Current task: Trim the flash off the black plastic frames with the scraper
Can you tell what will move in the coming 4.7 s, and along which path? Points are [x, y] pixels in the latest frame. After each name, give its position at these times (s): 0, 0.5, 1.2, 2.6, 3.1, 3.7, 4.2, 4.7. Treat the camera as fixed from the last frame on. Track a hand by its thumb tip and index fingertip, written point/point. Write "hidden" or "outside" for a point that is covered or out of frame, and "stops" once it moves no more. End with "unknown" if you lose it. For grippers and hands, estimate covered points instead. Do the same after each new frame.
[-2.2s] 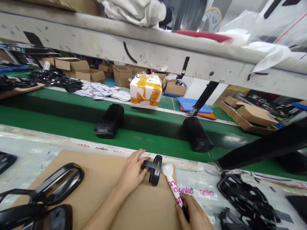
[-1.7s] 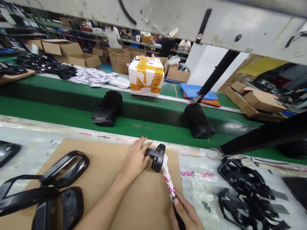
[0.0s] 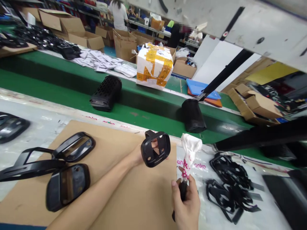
tool with white taped head and black grip: hidden [171, 168] [179, 161] [185, 181] [182, 182] [166, 184] [170, 185] [167, 189]
black plastic frame with handle: [156, 149] [160, 157] [162, 148] [156, 149] [155, 148] [156, 157] [158, 155] [162, 158]
left hand: [161, 142]/[163, 145] [164, 153]/[164, 155] [156, 140]/[152, 148] [152, 137]/[147, 145] [151, 136]/[147, 142] [155, 141]/[148, 150] [155, 142]/[150, 151] [158, 143]/[154, 154]

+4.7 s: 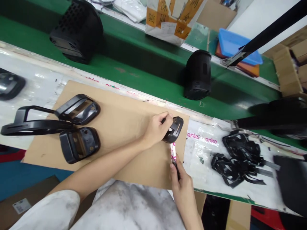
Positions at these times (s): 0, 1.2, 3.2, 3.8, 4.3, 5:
tool with white taped head and black grip: [174, 157] [195, 158] [188, 160] [178, 147] [184, 147] hidden
black plastic frame with handle: [174, 130] [177, 129] [157, 120] [167, 118] [144, 118] [172, 123]
left hand: [171, 113]/[165, 124] [168, 112]/[167, 125] [153, 95]/[146, 108] [160, 102]/[156, 113] [143, 88]/[138, 106] [170, 115]/[171, 105]
right hand: [173, 165]/[171, 157] [189, 167]/[188, 159] [184, 166]/[178, 165] [177, 154]/[172, 155] [187, 155]/[185, 148] [179, 119]/[177, 107]

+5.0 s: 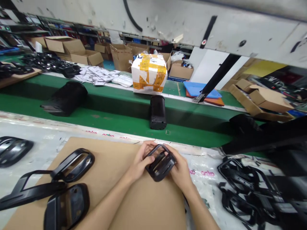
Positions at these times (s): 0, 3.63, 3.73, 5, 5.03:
black plastic frame with handle: [161, 162] hidden [141, 152] outside outside
black plastic frame: [74, 165] hidden hidden [153, 163] [152, 163]
black U-shaped plastic handle: hidden [238, 173] [223, 181] [170, 176] [168, 177]
right hand: [168, 156]/[163, 145] [248, 167]/[247, 162] [232, 169]/[227, 162] [176, 158]/[179, 158] [176, 159]/[178, 159]

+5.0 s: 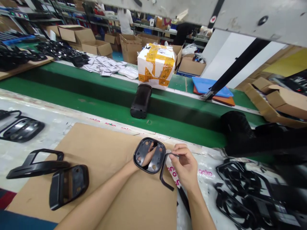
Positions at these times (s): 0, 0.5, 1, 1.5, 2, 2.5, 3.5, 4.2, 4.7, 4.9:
black plastic frame: [150, 155] [157, 161] [158, 163] [161, 165] [160, 162] [159, 165] [168, 167] [169, 167] [185, 163] [184, 161]
black U-shaped plastic handle: [163, 170] [161, 166] [160, 165] [158, 165] [154, 151] [147, 162] [153, 162] [157, 159] [171, 157] [169, 156]
left hand: [158, 141]/[156, 150] [159, 146]/[155, 150] [160, 148]/[159, 151] [163, 151]/[161, 153] [164, 149]/[159, 149] [160, 145]/[156, 154] [160, 145]/[159, 154] [157, 147]/[158, 156] [169, 159]/[169, 164] [168, 155]/[165, 163]
right hand: [172, 153]/[175, 154] [169, 152]/[167, 149] [170, 153]/[169, 154] [172, 152]/[170, 152] [169, 150]/[169, 146] [168, 154]/[166, 150] [172, 152]/[168, 148] [172, 155]/[168, 148] [186, 153]/[187, 145] [185, 151]/[184, 144]

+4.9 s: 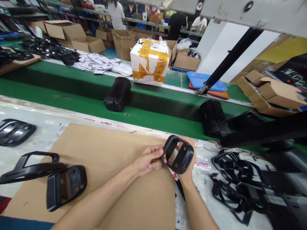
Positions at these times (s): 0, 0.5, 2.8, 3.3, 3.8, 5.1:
tool with white taped head and black grip: [177, 180] [177, 180] [179, 181] [178, 180] hidden [167, 186]
black plastic frame: [179, 155] [162, 156] [156, 143] [154, 151] [158, 148] [165, 149]
black U-shaped plastic handle: [166, 151] [155, 145] [146, 137] [142, 139] [147, 143] [157, 144]
left hand: [163, 150]/[162, 157] [159, 147]/[156, 152] [150, 135]/[155, 137] [158, 147]/[160, 150] [152, 140]/[156, 142] [151, 145]/[156, 133]
right hand: [181, 145]/[179, 138] [168, 147]/[166, 138] [174, 184]/[176, 176] [168, 177]/[169, 177] unknown

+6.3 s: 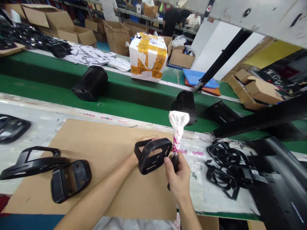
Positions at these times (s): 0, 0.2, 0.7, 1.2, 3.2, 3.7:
tool with white taped head and black grip: [176, 152] [177, 148] [178, 156] [183, 163] [177, 166] [173, 163]
black plastic frame: [155, 156] [162, 167] [160, 164] [182, 155] [162, 139] hidden
black U-shaped plastic handle: [138, 150] [147, 153] [154, 155] [170, 142] [154, 135] hidden
left hand: [163, 139]/[157, 148] [164, 144]/[161, 149] [159, 149]/[161, 151] [160, 143]/[166, 137] [147, 138]/[155, 127] unknown
right hand: [166, 157]/[165, 155] [165, 154]/[167, 154] [167, 162]/[173, 152] [178, 158]/[177, 166] [170, 172]/[167, 167] [168, 170]/[168, 163]

